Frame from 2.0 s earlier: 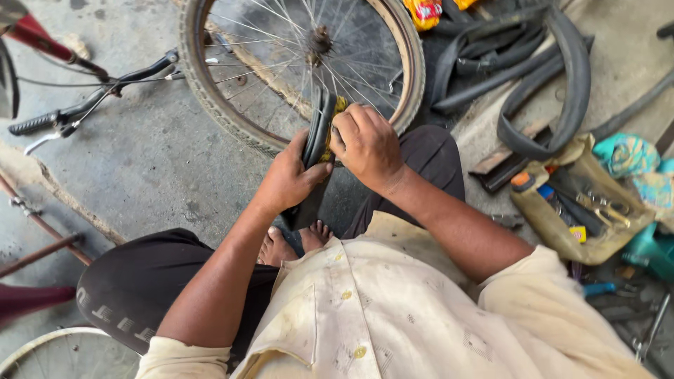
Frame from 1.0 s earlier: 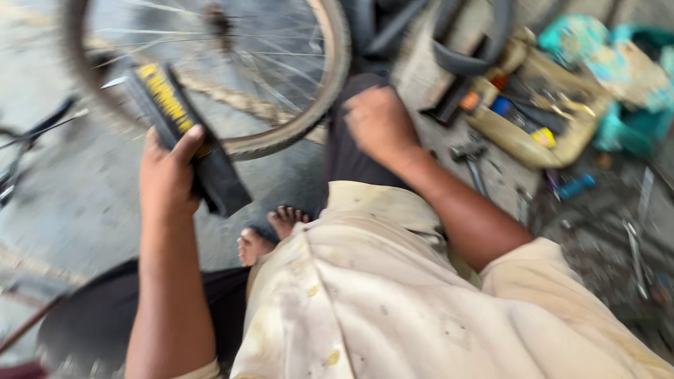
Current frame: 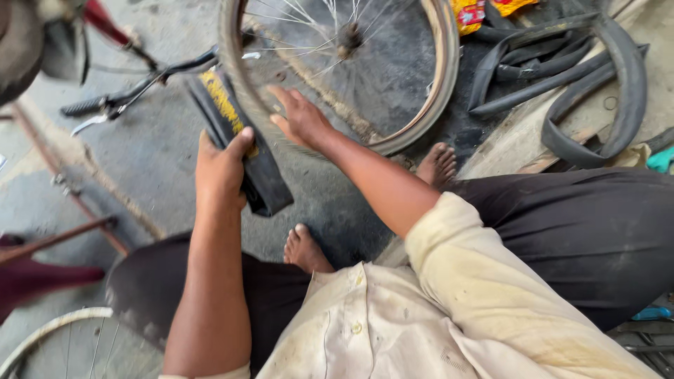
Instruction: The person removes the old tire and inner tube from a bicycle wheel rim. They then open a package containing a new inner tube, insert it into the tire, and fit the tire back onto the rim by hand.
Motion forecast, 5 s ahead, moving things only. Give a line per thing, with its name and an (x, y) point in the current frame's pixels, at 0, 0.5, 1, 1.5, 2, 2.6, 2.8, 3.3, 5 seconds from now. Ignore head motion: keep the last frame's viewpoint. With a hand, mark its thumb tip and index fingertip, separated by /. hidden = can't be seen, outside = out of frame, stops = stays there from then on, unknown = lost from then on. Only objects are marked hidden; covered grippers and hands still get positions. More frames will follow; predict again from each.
new black inner tube with yellow lettering: (238, 140) (284, 144) (312, 129) (335, 128) (334, 135) (328, 136) (311, 120) (375, 86) (355, 47)
spoked bicycle wheel with worn tire: (348, 38) (344, 54) (354, 48) stops
left hand: (250, 130)/(234, 122) (297, 141)/(279, 128) (316, 137)/(296, 113) (276, 116)/(280, 124) (328, 145)/(324, 126) (272, 89)/(260, 65) (299, 64)/(276, 23) (266, 108)/(266, 119) (231, 14)/(212, 28)
right hand: (274, 117)/(270, 84) (349, 165)/(361, 157) (313, 113)/(313, 111) (398, 91)/(392, 101) (349, 140)/(341, 126) (359, 126)/(352, 123) (366, 117)/(349, 111) (505, 50)/(502, 37) (472, 46)/(486, 15)

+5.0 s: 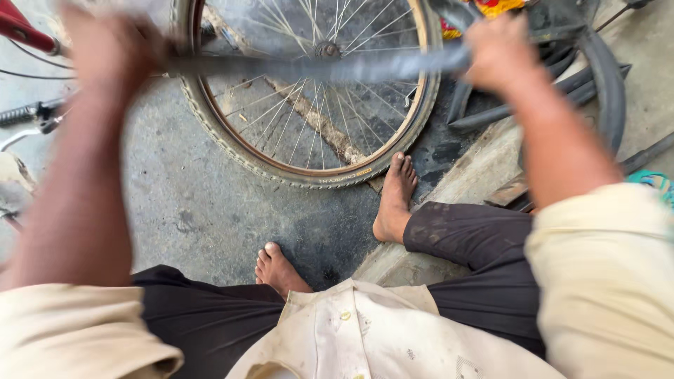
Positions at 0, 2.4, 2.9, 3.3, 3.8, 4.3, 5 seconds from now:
new black inner tube with yellow lettering: (321, 68) (323, 111) (328, 165) (333, 171) (327, 174) (316, 173) (309, 171)
left hand: (173, 30)/(151, 46) (225, 77)/(228, 47) (313, 178)/(322, 158) (313, 182)/(316, 171) (305, 182)/(304, 155) (318, 187)/(325, 169) (321, 195)/(328, 174)
right hand: (449, 68)/(465, 34) (371, 64)/(375, 59) (406, 114)/(403, 102) (397, 144)/(394, 125) (362, 151)/(362, 152) (317, 163)/(322, 159) (318, 168)/(319, 161)

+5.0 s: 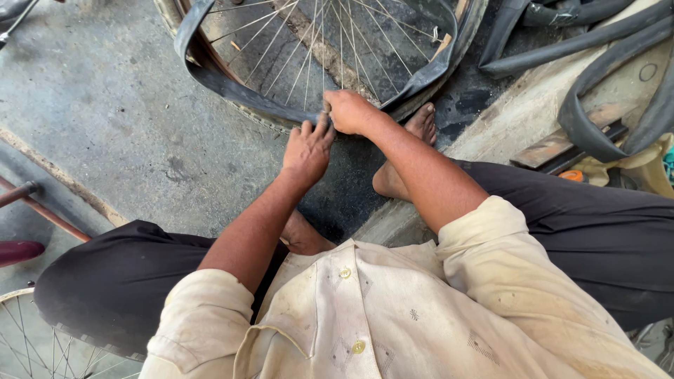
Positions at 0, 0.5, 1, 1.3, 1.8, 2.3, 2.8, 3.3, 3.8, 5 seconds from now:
new black inner tube with yellow lettering: (314, 117) (312, 116) (312, 116) (313, 116) (313, 115) (312, 114) (314, 114) (313, 114) (330, 119) (332, 110)
small metal valve core: hidden hidden hidden hidden hidden (333, 106) (333, 108) (331, 108) hidden (299, 184)
left hand: (327, 145)/(336, 121) (332, 157)/(335, 124) (325, 153)/(339, 121) (323, 152)/(344, 120) (323, 146)/(339, 112) (321, 143)/(340, 110) (321, 144)/(341, 113) (320, 146)/(341, 114) (309, 121)/(320, 103) (311, 130)/(315, 108)
right hand: (324, 113)/(325, 104) (321, 111)/(326, 102) (322, 111)/(331, 98) (323, 115)/(326, 109) (321, 112)/(323, 105) (331, 110)/(321, 107) (327, 102)/(328, 99) (320, 86)/(325, 87) (320, 166)/(323, 158) (378, 133)/(376, 111)

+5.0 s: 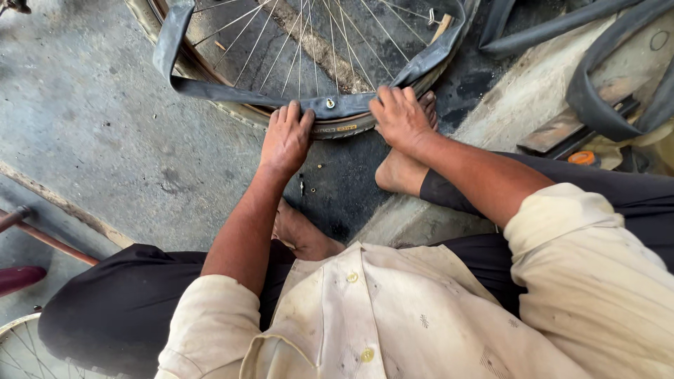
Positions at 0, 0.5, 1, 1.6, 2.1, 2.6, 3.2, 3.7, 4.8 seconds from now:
new black inner tube with yellow lettering: (330, 106) (257, 104) (257, 112) (256, 110) (254, 111) (258, 112) (257, 112) (254, 114) (250, 115)
spoked bicycle wheel with worn tire: (314, 8) (313, 10) (311, 9) (309, 5) (309, 4) outside outside (300, 7) (293, 8)
left hand: (309, 130)/(311, 107) (312, 141)/(315, 128) (321, 133)/(318, 134) (324, 150)/(316, 135) (321, 142)/(318, 132) (333, 145)/(329, 132) (334, 141)/(330, 125) (333, 140)/(330, 122) (332, 144)/(333, 134)
right hand: (379, 127)/(375, 104) (384, 128)/(375, 118) (395, 111)/(398, 108) (360, 146)/(350, 122) (355, 146)/(346, 129) (349, 147)/(349, 136) stops

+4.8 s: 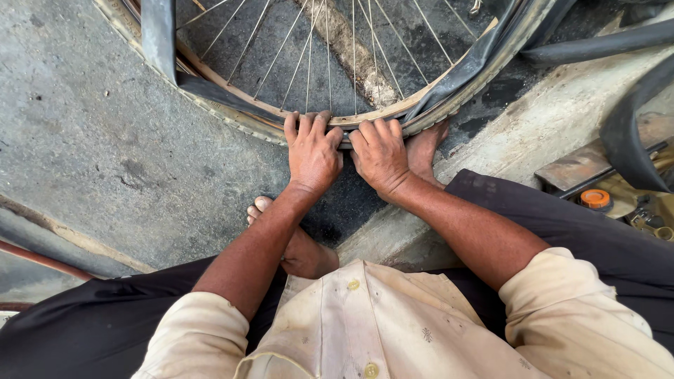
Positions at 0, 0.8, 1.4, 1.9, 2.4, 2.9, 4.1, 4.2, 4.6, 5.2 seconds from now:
new black inner tube with yellow lettering: (237, 103) (237, 103) (231, 99) (217, 98) (229, 99) (231, 103) (231, 98) (230, 99) (229, 96) (221, 96)
spoked bicycle wheel with worn tire: (324, 8) outside (324, 2) (325, 9) (328, 52) (329, 39) (330, 24) (330, 25) (329, 16) outside
left hand: (334, 147)/(337, 136) (334, 144)/(336, 135) (335, 137)/(335, 124) (336, 135)/(341, 116) (332, 152)/(343, 117) (338, 149)/(341, 113) (338, 150)/(332, 116) (338, 150)/(334, 116) (337, 144)/(332, 113) (335, 143)/(329, 108)
right hand: (356, 149)/(355, 141) (352, 151)/(353, 142) (352, 150)/(354, 114) (351, 150)/(353, 137) (310, 197)/(308, 190) (353, 171)/(357, 162) (341, 109)/(336, 108) (341, 109)/(337, 105) (332, 109)/(346, 105) (359, 107)/(347, 84)

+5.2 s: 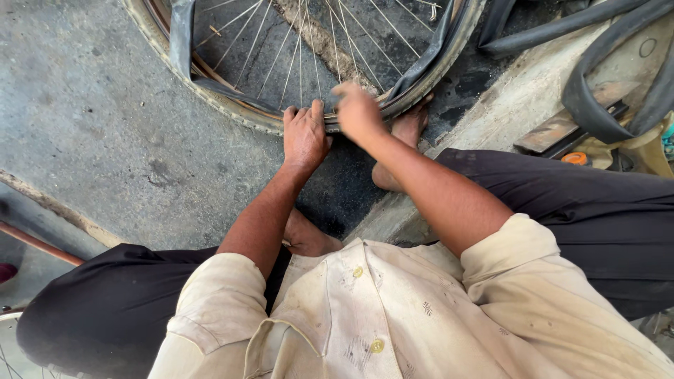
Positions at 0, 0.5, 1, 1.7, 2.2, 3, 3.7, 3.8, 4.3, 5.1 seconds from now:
new black inner tube with yellow lettering: (232, 95) (229, 95) (231, 93) (272, 95) (258, 88) (215, 80) (283, 93) (286, 107) (294, 110) (208, 66)
spoked bicycle wheel with worn tire: (311, 8) (310, 2) outside outside outside outside outside outside outside outside
left hand: (330, 133)/(321, 98) (330, 125)/(322, 96) (334, 128)/(323, 100) (249, 74)/(263, 44) (287, 124)/(302, 93) (276, 129)/(277, 124) (231, 86)/(220, 81) (233, 101)/(216, 88) (288, 128)/(293, 112) (254, 98)/(260, 81)
right hand: (348, 99)/(336, 82) (343, 107)/(334, 81) (338, 111)/(333, 93) (344, 134)/(340, 108) (339, 144)/(344, 118) (356, 133)/(350, 119) (364, 111)/(363, 98) (364, 108)/(365, 99) (361, 138)/(362, 113) (389, 93)/(393, 86)

